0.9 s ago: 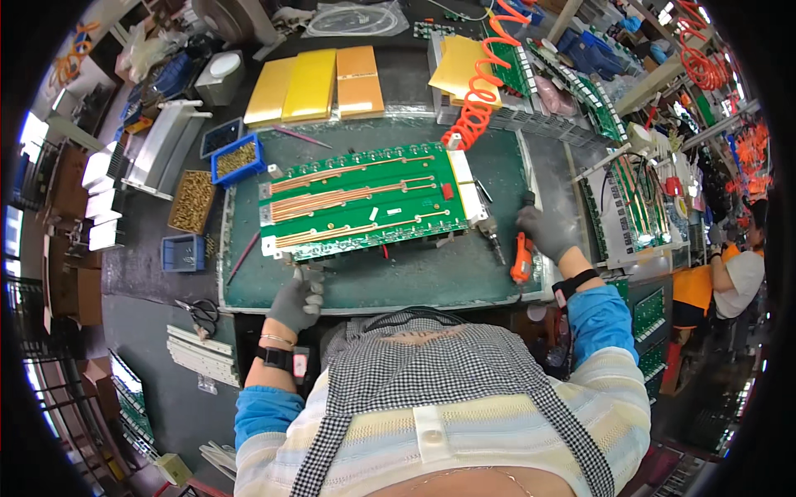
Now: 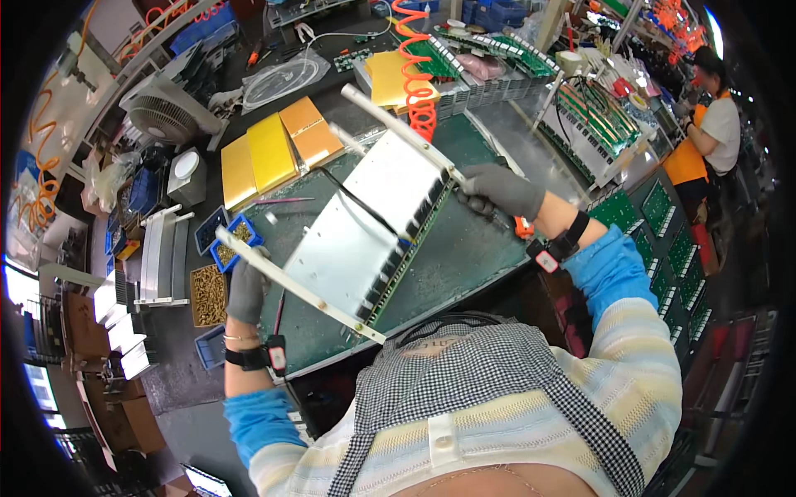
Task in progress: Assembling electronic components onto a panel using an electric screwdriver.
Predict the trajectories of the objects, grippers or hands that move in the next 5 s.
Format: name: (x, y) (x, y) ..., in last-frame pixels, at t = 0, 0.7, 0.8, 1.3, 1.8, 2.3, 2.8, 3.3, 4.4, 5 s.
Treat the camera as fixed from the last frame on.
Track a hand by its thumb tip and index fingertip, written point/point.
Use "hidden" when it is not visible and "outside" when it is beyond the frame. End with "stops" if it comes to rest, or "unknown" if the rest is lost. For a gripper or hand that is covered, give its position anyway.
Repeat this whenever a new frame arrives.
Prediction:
metal panel assembly with legs and orange insulating sheet: (367, 224) (355, 226) (354, 225) (412, 216) (412, 216) (412, 216) (412, 216) (370, 227) (382, 223) (394, 226)
green circuit board with copper strips and black cable: (641, 248) (641, 248) (641, 248) (641, 248) (641, 248) (650, 261) (695, 229) (559, 117) (431, 146) (411, 186)
left hand: (259, 250)/(272, 259) (273, 209)/(275, 207) (264, 210)/(266, 208) (331, 195)/(321, 186) (400, 178)/(390, 179) (391, 186)/(388, 178) (334, 213)/(309, 209) (339, 223)/(319, 235) (363, 280)/(350, 283) (367, 250)/(352, 239)
right hand: (463, 188)/(455, 194) (479, 230)/(470, 224) (521, 225)/(513, 218) (601, 289)/(596, 289) (621, 303)/(619, 306) (633, 284)/(631, 281) (662, 267)/(663, 260) (600, 167)/(600, 135) (516, 105)/(492, 96) (466, 142)/(450, 142)

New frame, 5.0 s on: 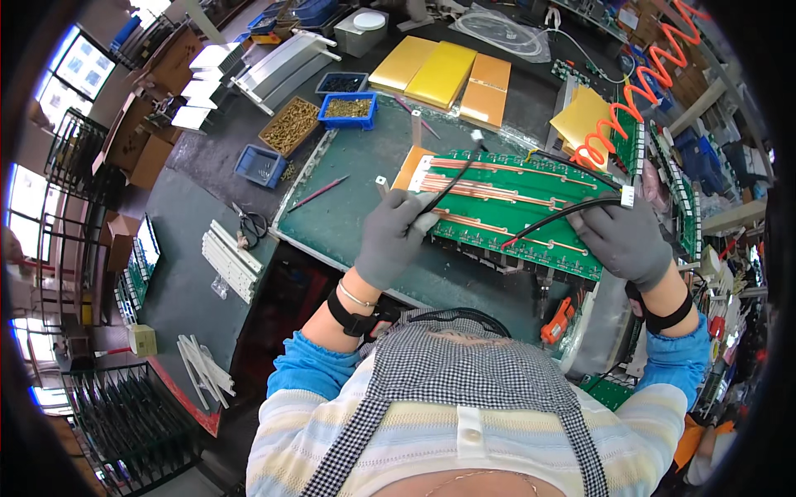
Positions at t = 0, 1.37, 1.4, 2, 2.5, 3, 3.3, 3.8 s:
green circuit board with copper strips and black cable: (516, 211) (471, 193) (470, 194) (468, 199) (466, 202) stops
left hand: (435, 217)/(434, 197) (461, 239)/(459, 216) (461, 240)/(459, 218) (369, 211)/(369, 195) (395, 164)/(399, 168) (398, 170)/(400, 174) stops
right hand: (589, 229)/(578, 214) (547, 218)/(527, 201) (544, 219)/(524, 204) (576, 251)/(572, 235) (539, 237)/(545, 216) (543, 239)/(544, 228) stops

